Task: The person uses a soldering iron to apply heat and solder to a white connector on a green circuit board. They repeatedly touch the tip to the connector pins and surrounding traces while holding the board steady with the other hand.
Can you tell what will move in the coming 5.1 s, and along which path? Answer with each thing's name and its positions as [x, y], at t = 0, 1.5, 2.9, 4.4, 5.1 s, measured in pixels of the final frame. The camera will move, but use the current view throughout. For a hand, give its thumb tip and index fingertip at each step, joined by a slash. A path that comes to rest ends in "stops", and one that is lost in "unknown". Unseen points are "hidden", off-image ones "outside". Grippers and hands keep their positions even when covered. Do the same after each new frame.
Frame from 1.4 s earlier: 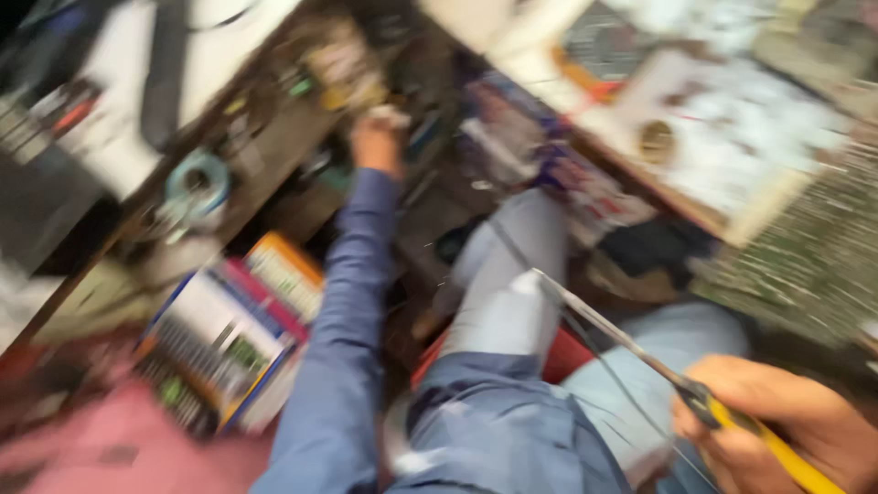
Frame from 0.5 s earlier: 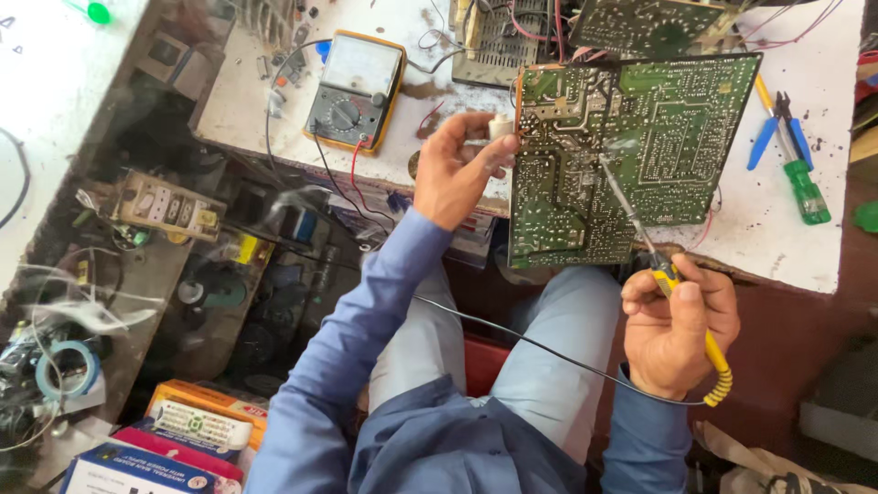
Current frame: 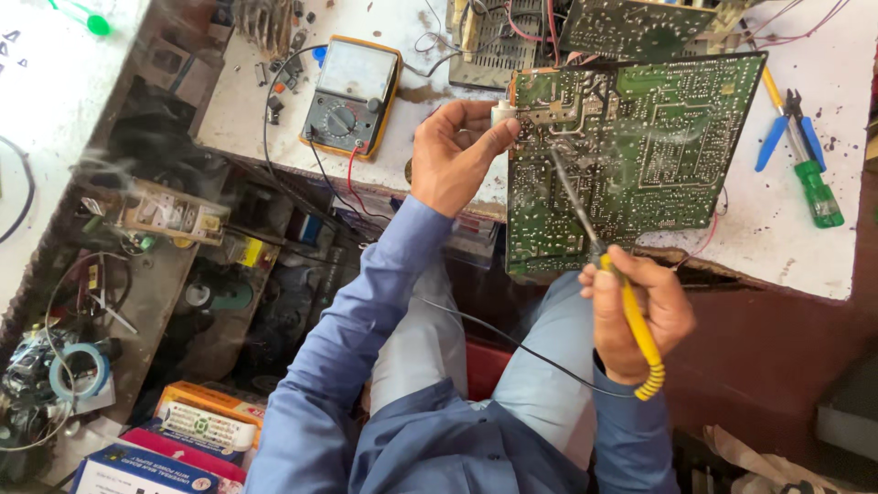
yellow-handled soldering iron: [604, 261] [568, 223] [563, 219] [563, 225] [572, 217]
right hand: [607, 272]/[616, 253] [566, 227]/[578, 213] [566, 226]/[577, 210] [561, 231]/[572, 215] [572, 221]/[580, 205]

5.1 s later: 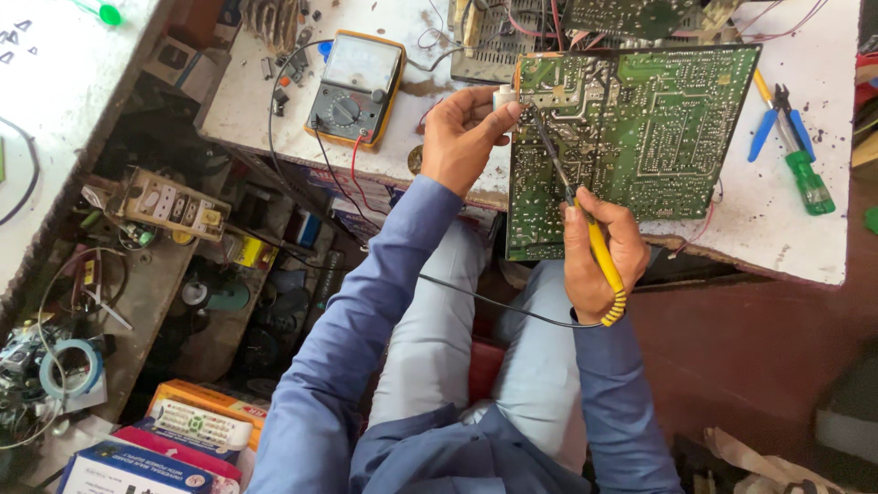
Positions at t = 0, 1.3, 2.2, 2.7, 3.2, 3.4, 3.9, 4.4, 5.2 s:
yellow-handled soldering iron: [576, 207] [562, 204] [607, 234] [633, 252] [594, 229] [589, 225] [559, 210] [553, 203] [549, 202]
small white solder wire spool: [505, 100] [505, 91] [259, 254] [373, 192] [498, 108] [504, 109] [498, 105] stops
left hand: [513, 105]/[509, 92] [512, 101]/[508, 93] [287, 280]/[278, 272] [378, 203]/[372, 188] [506, 119]/[500, 105] [509, 121]/[503, 106] [507, 118]/[501, 105] [507, 115]/[500, 103] [510, 110]/[505, 100]

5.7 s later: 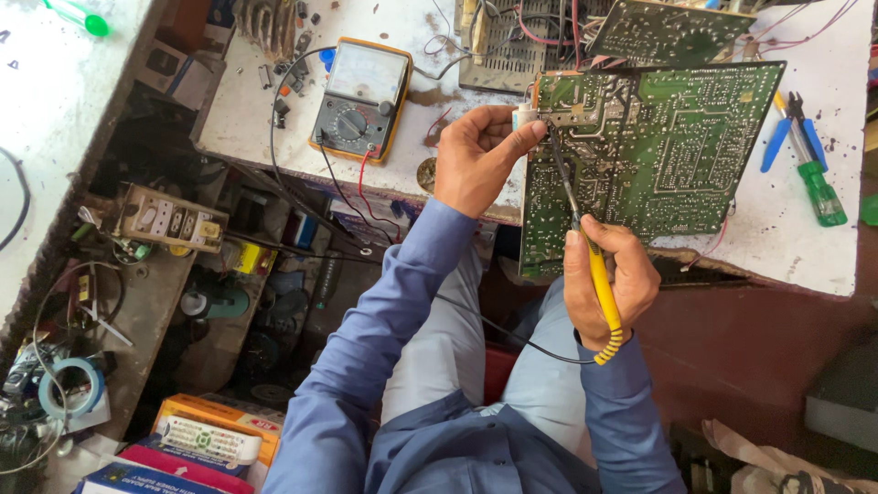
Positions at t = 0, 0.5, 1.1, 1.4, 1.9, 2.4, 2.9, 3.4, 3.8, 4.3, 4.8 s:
yellow-handled soldering iron: [580, 231] [579, 227] [606, 220] [601, 211] [577, 217] [570, 218] [569, 222] [567, 221] [641, 257] [621, 246] [583, 231]
small white solder wire spool: [525, 118] [522, 113] [531, 90] [521, 88] [513, 97] [509, 99] [511, 100] [506, 101] [503, 110] [500, 120] [504, 109]
left hand: [538, 128]/[529, 116] [531, 123]/[522, 112] [543, 112]/[518, 93] [541, 106]/[520, 95] [526, 110]/[519, 104] [518, 110]/[511, 103] [520, 112]/[511, 107] [518, 113]/[508, 107] [312, 319]/[299, 317] [501, 141]/[495, 130] [517, 117]/[508, 116]
right hand: [575, 233]/[591, 222] [575, 230]/[589, 218] [590, 225]/[601, 217] [592, 217]/[607, 205] [571, 220]/[585, 210] [562, 219]/[575, 208] [562, 218]/[574, 208] [559, 223]/[573, 211] [653, 270]/[653, 256] [628, 255]/[635, 239] [583, 239]/[594, 224]

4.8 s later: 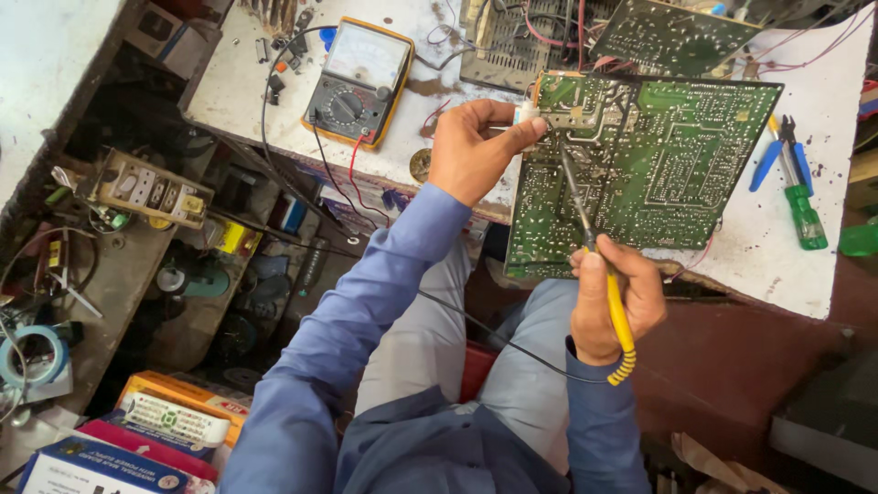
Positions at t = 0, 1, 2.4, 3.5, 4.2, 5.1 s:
yellow-handled soldering iron: [594, 248] [581, 232] [592, 228] stops
right hand: [594, 257]/[606, 243] [574, 235]/[590, 224] [587, 238]/[601, 223] stops

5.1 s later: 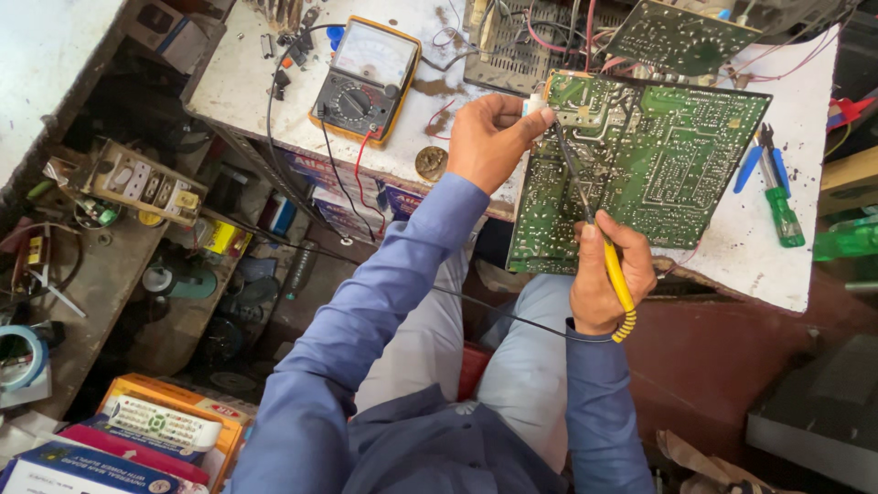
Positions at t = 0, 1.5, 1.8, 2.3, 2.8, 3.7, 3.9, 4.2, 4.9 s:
yellow-handled soldering iron: [595, 226] [610, 249] [598, 237] [591, 232] [582, 228] stops
right hand: [592, 228]/[600, 217] [615, 256]/[625, 241] [599, 242]/[608, 228] [593, 234]/[601, 223] [579, 229]/[590, 219] [574, 224]/[587, 214] stops

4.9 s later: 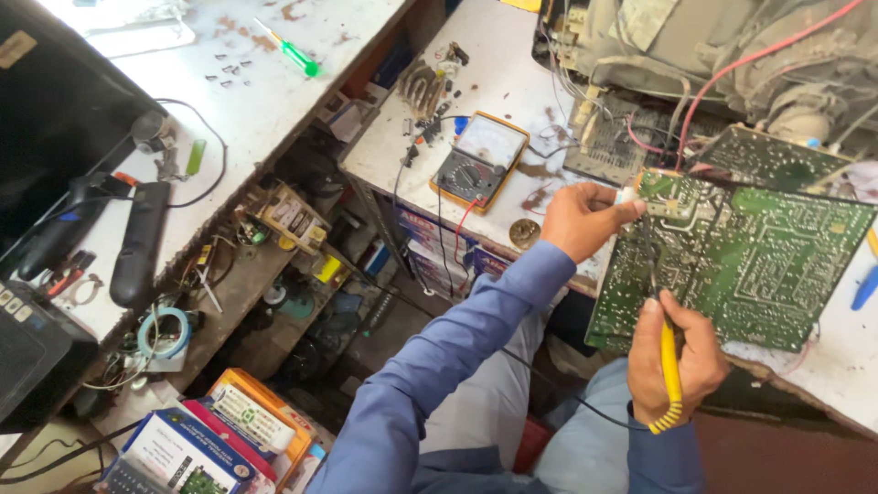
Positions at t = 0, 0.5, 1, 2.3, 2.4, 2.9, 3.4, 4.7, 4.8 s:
yellow-handled soldering iron: [661, 309] [662, 311] [660, 305] [658, 307] [658, 305] [743, 382] [716, 348] [671, 310] [668, 308]
small white solder wire spool: [627, 198] [630, 202] [628, 200] [631, 204] [629, 201] [381, 358] [626, 220] [629, 208] [631, 208]
left hand: [639, 208]/[619, 206] [641, 208]/[629, 209] [638, 207]/[626, 208] [635, 213]/[624, 213] [637, 213]/[626, 212] [386, 329]/[371, 323] [629, 229]/[623, 219] [641, 216]/[630, 212] [643, 215]/[631, 212]
right hand: [653, 304]/[666, 300] [654, 308]/[670, 301] [653, 304]/[667, 295] [651, 304]/[665, 298] [653, 307]/[668, 299] [755, 399]/[757, 390] [724, 355]/[730, 346] [668, 311]/[678, 303] [663, 309]/[676, 302]

